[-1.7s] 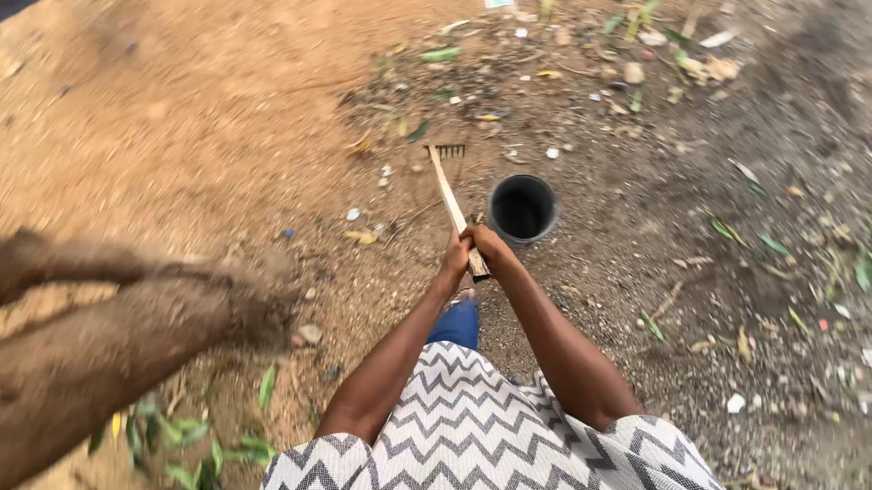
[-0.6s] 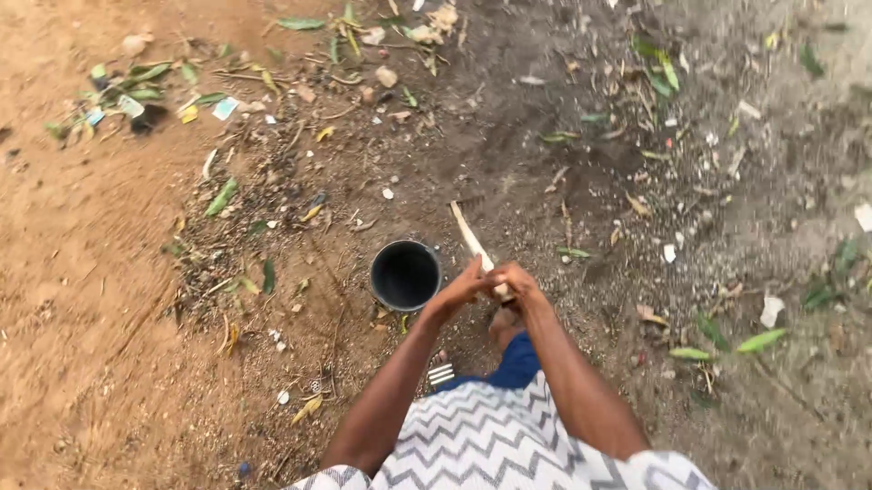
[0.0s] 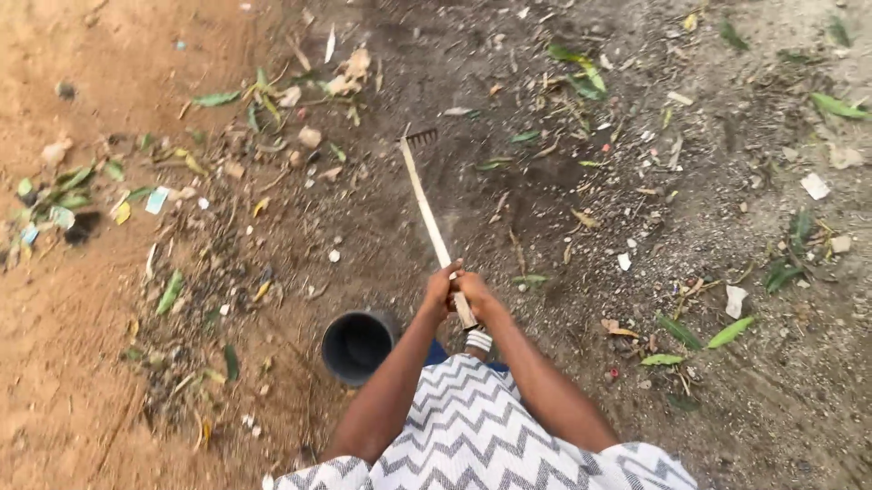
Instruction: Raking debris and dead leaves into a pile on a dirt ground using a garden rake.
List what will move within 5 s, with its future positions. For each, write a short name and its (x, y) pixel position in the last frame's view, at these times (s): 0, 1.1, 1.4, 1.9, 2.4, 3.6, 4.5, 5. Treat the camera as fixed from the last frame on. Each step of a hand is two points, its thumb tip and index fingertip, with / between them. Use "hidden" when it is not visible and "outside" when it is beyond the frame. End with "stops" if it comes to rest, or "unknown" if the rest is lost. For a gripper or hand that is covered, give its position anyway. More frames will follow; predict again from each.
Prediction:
wooden-handled garden rake: (433, 229) (500, 76) (507, 1) outside outside outside outside outside
left hand: (458, 261)/(461, 275) (515, 103)/(520, 109) (517, 25)/(525, 52) outside outside outside outside outside
right hand: (448, 283)/(445, 280) (510, 129)/(506, 131) (524, 44)/(517, 62) outside outside outside outside outside

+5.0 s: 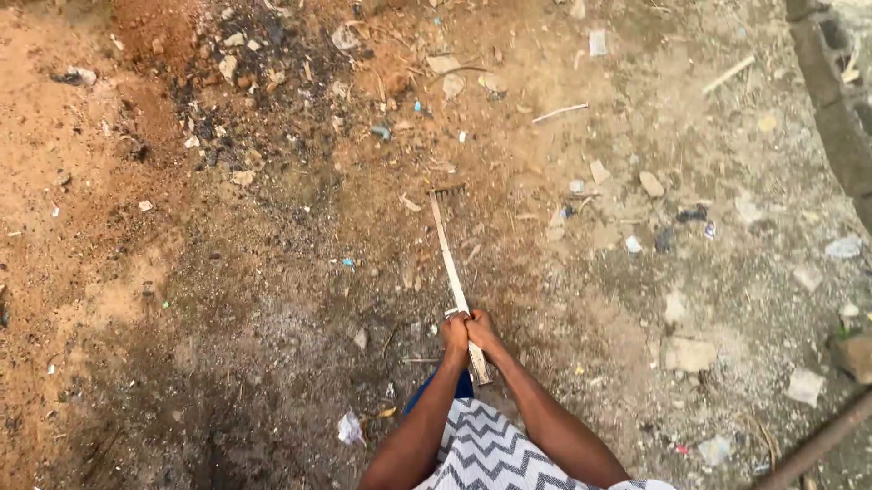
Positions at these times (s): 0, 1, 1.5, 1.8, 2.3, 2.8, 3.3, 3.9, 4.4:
wooden-handled garden rake: (455, 282) (423, 131) (410, 83) (406, 71) (437, 85) (448, 45) (397, 49) (386, 35) (399, 53)
left hand: (465, 313)/(469, 318) (441, 148)/(448, 152) (436, 101)/(435, 100) (429, 77)/(421, 78) (469, 92)/(452, 97) (468, 43)/(452, 47) (425, 66)/(402, 62) (417, 43)/(396, 49) (427, 62)/(407, 65)
right hand: (461, 318)/(459, 322) (441, 165)/(437, 167) (436, 114)/(433, 116) (432, 100)/(432, 104) (466, 108)/(462, 99) (471, 75)/(467, 69) (426, 74)/(421, 70) (423, 70)/(412, 56) (437, 79)/(429, 78)

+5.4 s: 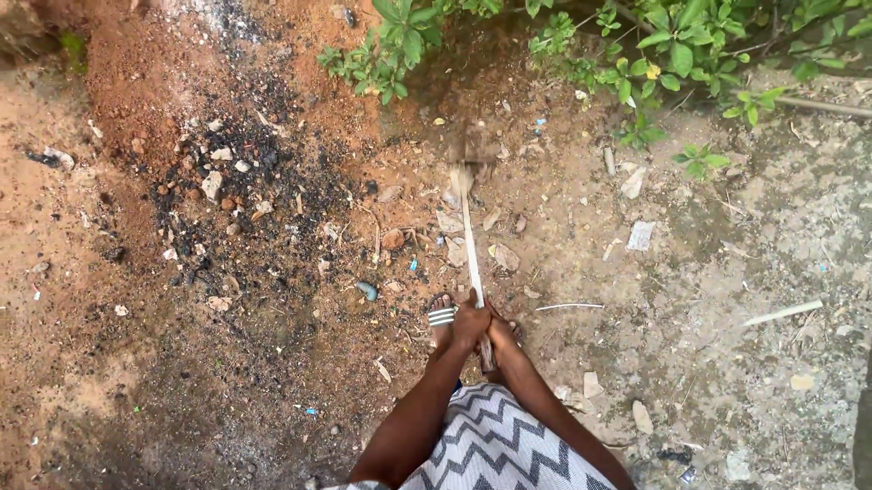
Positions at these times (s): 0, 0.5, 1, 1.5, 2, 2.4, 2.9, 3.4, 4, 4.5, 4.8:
wooden-handled garden rake: (473, 265) (415, 257) (466, 308) (449, 267) (484, 294) (479, 262) (493, 186) (514, 126) (465, 165) (461, 217) (520, 152)
bunch of dry leaves and scraps: (454, 225) (454, 225) (454, 244) (475, 235) stops
left hand: (488, 305)/(482, 305) (440, 296)/(429, 286) (485, 353)/(473, 337) (475, 318)/(455, 298) (504, 341)/(484, 317) (503, 310)/(482, 291) (516, 236)/(499, 216) (506, 202)/(495, 193) (478, 221)/(459, 202) (457, 258)/(447, 242) (514, 206)/(504, 189)
right hand: (483, 310)/(482, 296) (437, 308)/(434, 282) (489, 364)/(484, 341) (480, 331)/(472, 300) (506, 346)/(499, 321) (495, 312)/(491, 301) (502, 256)/(503, 230) (508, 182)/(511, 169) (460, 230)/(464, 212) (450, 261)/(445, 252) (505, 207)/(511, 191)

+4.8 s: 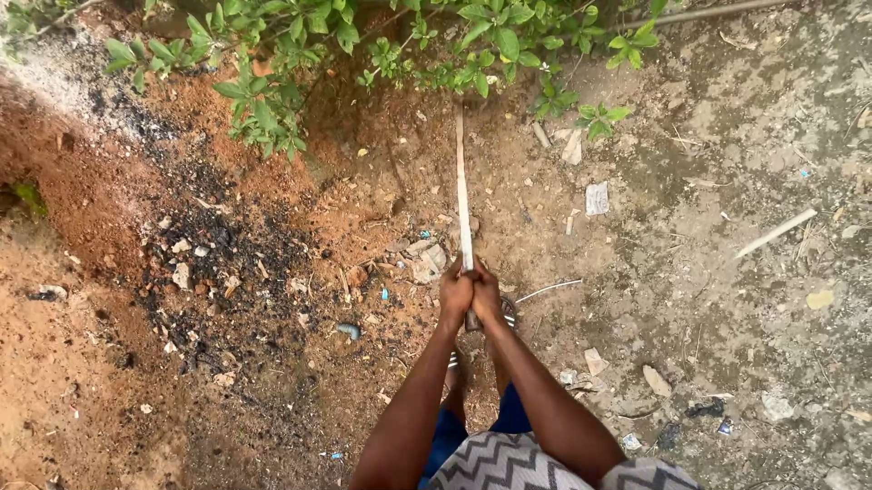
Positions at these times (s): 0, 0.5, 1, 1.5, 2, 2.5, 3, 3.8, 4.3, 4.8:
wooden-handled garden rake: (463, 214) (473, 203) (516, 254) (520, 267) (464, 290) (452, 311) (469, 314) (516, 330) (574, 206) (550, 239)
bunch of dry leaves and scraps: (428, 259) (428, 259) (428, 259) (428, 259) (428, 259) (448, 300) (465, 272) stops
white printed wrapper: (597, 199) (597, 199) (597, 199) (597, 199) (597, 199) (597, 199) (597, 199) (627, 325) (503, 226) (503, 226)
pale pointed dry leaf: (572, 147) (572, 147) (572, 147) (572, 147) (572, 147) (572, 147) (572, 147) (572, 147) (608, 98) (594, 136)
left hand: (473, 275)/(460, 257) (485, 248)/(470, 242) (517, 310)/(504, 286) (520, 308)/(506, 302) (457, 340)/(451, 318) (465, 349)/(458, 354) (484, 377)/(468, 354) (508, 387)/(504, 365) (567, 271)/(551, 242) (540, 289)/(530, 260)
right hand: (469, 272)/(470, 252) (484, 257)/(469, 264) (498, 306)/(503, 291) (506, 305)/(488, 303) (454, 331)/(445, 326) (462, 361)/(448, 370) (466, 356)/(461, 355) (508, 374)/(495, 370) (556, 274)/(562, 252) (540, 288)/(533, 274)

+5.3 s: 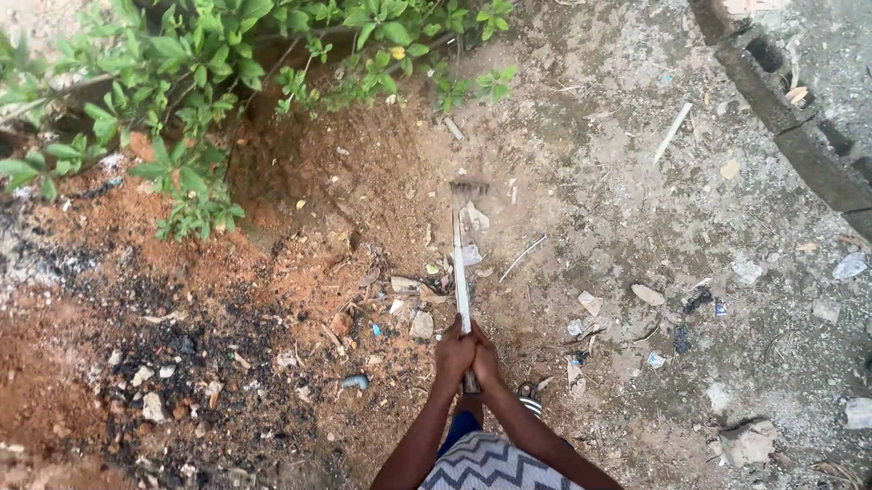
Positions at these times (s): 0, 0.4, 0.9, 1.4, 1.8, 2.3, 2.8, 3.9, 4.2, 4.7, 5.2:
wooden-handled garden rake: (462, 289) (463, 336) (445, 417) (381, 346) (414, 372) (400, 365) (433, 403) (386, 355) (393, 369) (437, 453) (456, 469)
bunch of dry leaves and scraps: (417, 299) (417, 299) (417, 299) (417, 299) (397, 322) (416, 371) (416, 371) (416, 371) (416, 371) (416, 371) (405, 389)
white printed wrapper: (467, 255) (467, 255) (451, 334) (434, 378) stops
pale pointed dry leaf: (477, 216) (477, 216) (454, 339) hidden hidden hidden hidden hidden hidden hidden hidden
left hand: (470, 337)/(455, 318) (484, 382)/(465, 372) (454, 435)/(450, 432) (417, 386)/(402, 371) (444, 401)/(425, 398) (443, 414)/(418, 397) (481, 444)/(464, 438) (427, 404)/(406, 385) (437, 408)/(424, 395) (490, 484)/(466, 477) outside
right hand: (471, 339)/(468, 317) (481, 381)/(464, 390) (449, 455)/(449, 460) (416, 386)/(405, 364) (441, 412)/(441, 399) (443, 411)/(432, 390) (469, 462)/(467, 441) (433, 411)/(419, 385) (442, 420)/(438, 408) outside outside

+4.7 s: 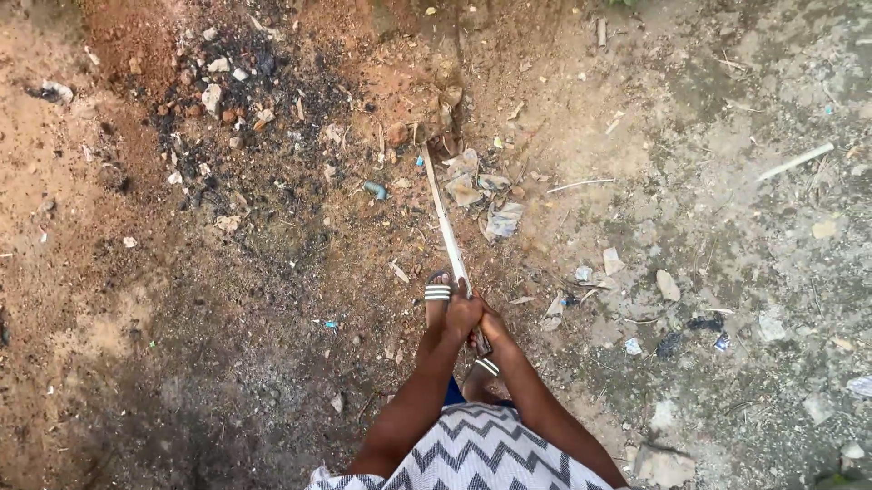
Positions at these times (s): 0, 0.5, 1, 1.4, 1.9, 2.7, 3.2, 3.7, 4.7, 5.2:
wooden-handled garden rake: (452, 248) (466, 264) (417, 125) (411, 141) (436, 199) (442, 212) (435, 242) (493, 191) (474, 223) (521, 149)
bunch of dry leaves and scraps: (470, 181) (467, 178) (456, 162) (456, 162) (456, 162) (456, 162) (456, 162) (456, 162) (489, 164) (496, 169)
left hand: (476, 297)/(457, 283) (489, 303)/(476, 294) (438, 182)/(434, 175) (426, 188)/(414, 172) (458, 239)/(439, 225) (469, 246)/(450, 238) (466, 294)/(454, 282) (515, 263)/(493, 242) (486, 241)/(483, 255) (529, 191)/(511, 192)
right hand: (475, 294)/(464, 315) (487, 308)/(477, 309) (449, 196)/(444, 185) (428, 208)/(423, 219) (464, 250)/(457, 273) (464, 271)/(462, 287) (462, 310)/(461, 317) (502, 279)/(496, 290) (478, 259)/(468, 277) (512, 198)/(497, 206)

